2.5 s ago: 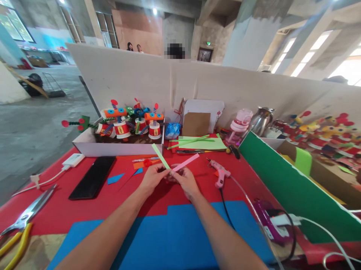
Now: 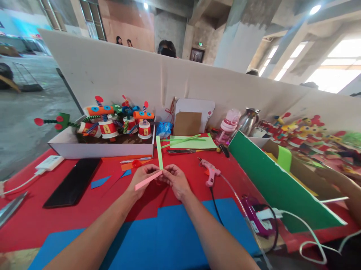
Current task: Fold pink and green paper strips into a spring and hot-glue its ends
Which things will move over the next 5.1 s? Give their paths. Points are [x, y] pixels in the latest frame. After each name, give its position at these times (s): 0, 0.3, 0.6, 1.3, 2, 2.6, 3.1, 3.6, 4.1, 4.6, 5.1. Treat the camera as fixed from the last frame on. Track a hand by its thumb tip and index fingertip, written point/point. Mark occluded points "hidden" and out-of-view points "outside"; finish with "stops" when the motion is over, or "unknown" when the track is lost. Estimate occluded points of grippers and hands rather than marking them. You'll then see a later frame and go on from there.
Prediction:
pink and green folded paper strips: [162, 171] [163, 168] [163, 168] [162, 168] [162, 170] [162, 168] [162, 169] [152, 161] [159, 167] [163, 176] [161, 184]
left hand: [163, 170]/[160, 173] [163, 169]/[162, 170] [164, 169]/[162, 169] [162, 168]/[159, 170] [159, 164]/[157, 169] [164, 168]/[161, 172] [165, 169]/[161, 172] [154, 161]/[151, 164] [160, 168]/[158, 169] [165, 178]/[163, 177] [164, 183]/[159, 183]
right hand: [163, 170]/[166, 169] [165, 167]/[164, 167] [164, 167]/[165, 168] [162, 169]/[163, 169] [162, 170]/[166, 171] [162, 170]/[163, 171] [162, 170]/[163, 172] [186, 157]/[186, 161] [163, 170]/[161, 167] [162, 170]/[158, 173] [175, 161]/[176, 168]

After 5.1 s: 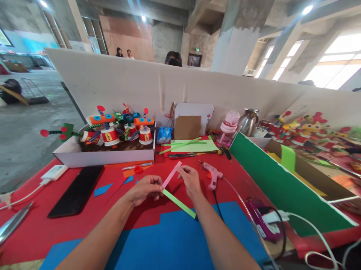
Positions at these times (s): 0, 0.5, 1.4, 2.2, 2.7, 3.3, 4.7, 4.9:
pink and green folded paper strips: [162, 189] [158, 171] [164, 174] [164, 176] [168, 176] [164, 174] [159, 173] [163, 175]
left hand: [165, 189]/[161, 189] [160, 170]/[157, 171] [165, 175]/[162, 178] [163, 172]/[162, 174] [139, 157]/[139, 158] [164, 173]/[162, 177] [161, 172]/[159, 174] [164, 175]/[161, 177]
right hand: [176, 166]/[177, 172] [160, 179]/[162, 176] [164, 175]/[165, 176] [161, 177]/[164, 177] [165, 175]/[169, 176] [163, 174]/[166, 176] [191, 159]/[184, 164] [164, 172]/[166, 179]

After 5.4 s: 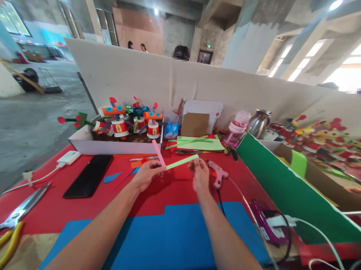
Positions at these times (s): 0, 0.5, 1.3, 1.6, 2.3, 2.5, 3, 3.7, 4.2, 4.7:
pink and green folded paper strips: [166, 168] [168, 170] [169, 171] [173, 167] [169, 171] [170, 170] [169, 169] [169, 169] [169, 170] [172, 168]
right hand: [194, 157]/[193, 161] [171, 169]/[172, 169] [169, 169]/[169, 167] [174, 165]/[173, 166] [169, 170]/[170, 173] [169, 169]/[170, 171] [170, 170]/[170, 171] [171, 171]/[172, 169] [169, 170]/[171, 169] [172, 168]/[175, 168]

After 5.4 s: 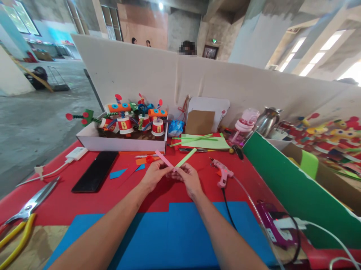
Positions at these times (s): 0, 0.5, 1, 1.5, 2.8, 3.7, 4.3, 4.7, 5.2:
left hand: [175, 167]/[173, 168] [175, 167]/[173, 168] [177, 167]/[174, 168] [176, 166]/[174, 168] [170, 165]/[168, 163] [170, 164]/[167, 162] [175, 165]/[172, 168] [175, 167]/[172, 169] [176, 164]/[173, 166]

